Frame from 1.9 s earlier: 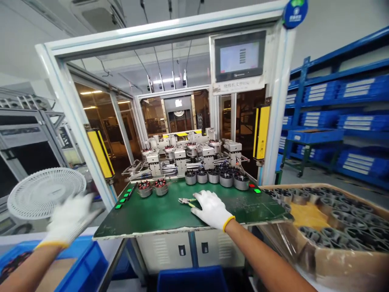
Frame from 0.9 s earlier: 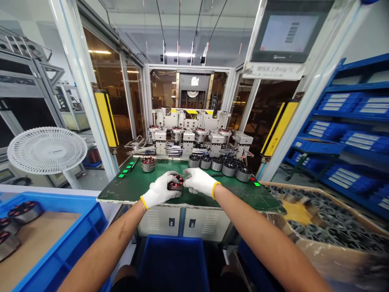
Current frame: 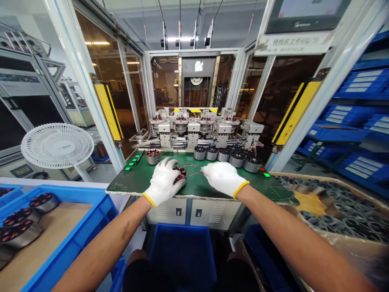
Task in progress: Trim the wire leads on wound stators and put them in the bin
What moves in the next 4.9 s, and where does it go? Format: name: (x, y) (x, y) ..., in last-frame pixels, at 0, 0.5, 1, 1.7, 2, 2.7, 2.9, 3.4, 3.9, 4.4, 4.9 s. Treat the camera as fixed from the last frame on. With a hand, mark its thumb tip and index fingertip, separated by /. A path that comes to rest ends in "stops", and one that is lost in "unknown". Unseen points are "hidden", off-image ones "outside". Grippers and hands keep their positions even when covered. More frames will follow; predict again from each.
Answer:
wound stator with red copper coils: (179, 176) (188, 171) (187, 170) (187, 173) (187, 173) (178, 178) stops
left hand: (184, 181)/(180, 177) (190, 174)/(192, 172) (188, 173)/(189, 172) (188, 172)/(191, 172) (190, 173)/(192, 172) (187, 175)/(183, 164) (178, 172)/(183, 170) (177, 171)/(176, 169) (176, 171)/(172, 168) (161, 175)/(166, 172) (133, 166)/(136, 164)
right hand: (206, 174)/(206, 176) (201, 168)/(203, 170) (195, 163)/(196, 165) (193, 179)/(195, 184) (206, 159)/(205, 163) (189, 168)/(191, 164) (185, 172)/(184, 166) (212, 156)/(215, 152) (199, 174)/(197, 172) (199, 176)/(197, 173) (193, 176)/(191, 167)

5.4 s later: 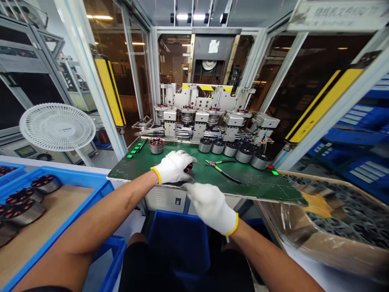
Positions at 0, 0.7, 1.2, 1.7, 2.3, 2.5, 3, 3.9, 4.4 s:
left hand: (192, 180)/(196, 163) (192, 175)/(195, 165) (193, 171)/(193, 167) (191, 175)/(196, 169) (177, 186)/(192, 182) (174, 182)/(188, 180) (198, 152)/(203, 151) (186, 179)/(191, 173) (195, 173)/(195, 171)
right hand: (192, 190)/(185, 186) (199, 183)/(194, 190) (184, 191)/(185, 182) (209, 176)/(206, 177) (207, 167)/(203, 166) (205, 169)/(202, 168) (197, 186)/(195, 185) (192, 190)/(190, 188) (197, 188)/(196, 189)

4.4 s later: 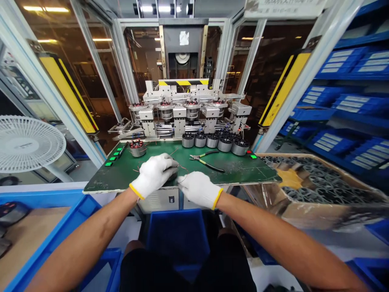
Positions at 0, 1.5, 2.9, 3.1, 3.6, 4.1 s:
left hand: (176, 170)/(177, 168) (177, 177)/(174, 155) (172, 177)/(172, 159) stops
right hand: (181, 185)/(181, 186) (166, 236)/(156, 212) (178, 167)/(174, 179) (174, 182)/(172, 178) (178, 170)/(178, 177) (177, 172)/(172, 187)

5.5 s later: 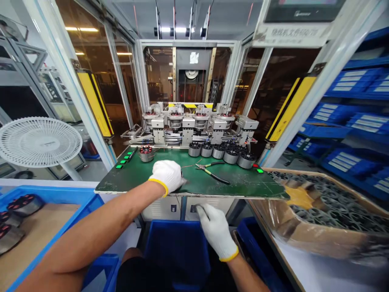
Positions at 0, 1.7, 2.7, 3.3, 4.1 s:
left hand: (187, 178)/(170, 170) (183, 178)/(181, 169) (180, 184)/(183, 172) (180, 182)/(182, 164) (179, 182)/(180, 167)
right hand: (200, 207)/(197, 211) (163, 152)/(165, 152) (185, 186)/(185, 189) (191, 174)/(184, 166) (187, 181)/(185, 178)

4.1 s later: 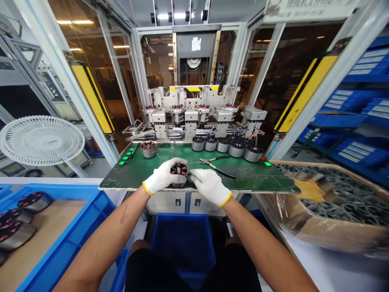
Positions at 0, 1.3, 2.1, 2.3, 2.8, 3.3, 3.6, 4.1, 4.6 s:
left hand: (183, 178)/(184, 162) (178, 174)/(185, 174) (181, 184)/(185, 178) (181, 184)/(185, 177) (185, 177)/(186, 176) (183, 180)/(184, 171) (185, 179)/(184, 173) (188, 181)/(183, 176) (186, 183)/(185, 161)
right hand: (192, 177)/(189, 174) (193, 181)/(194, 181) (184, 200)/(186, 196) (185, 185)/(186, 180) (185, 192)/(185, 194) (200, 182)/(195, 178) (191, 189)/(189, 190) (200, 182)/(198, 184) (168, 223)/(159, 202)

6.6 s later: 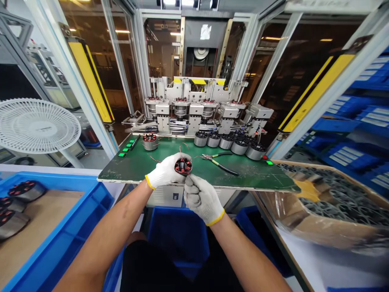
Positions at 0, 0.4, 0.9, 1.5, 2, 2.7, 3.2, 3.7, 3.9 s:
wound stator with red copper coils: (183, 167) (183, 169) (185, 167) (185, 169) (182, 176) (184, 169) (184, 169) (184, 169) (188, 171)
left hand: (185, 178)/(190, 160) (184, 180)/(192, 161) (191, 177)/(186, 155) (192, 177)/(189, 159) (189, 176)/(185, 166) (190, 177)/(191, 161) (189, 176)/(190, 160) (187, 172)/(192, 159) (188, 173)/(195, 172)
right hand: (189, 175)/(189, 186) (187, 184)/(184, 194) (214, 171)/(207, 164) (204, 175)/(202, 176) (177, 155)/(174, 147) (200, 159)/(194, 159) (194, 151)/(190, 152) (196, 179)/(194, 178) (193, 181)/(191, 185)

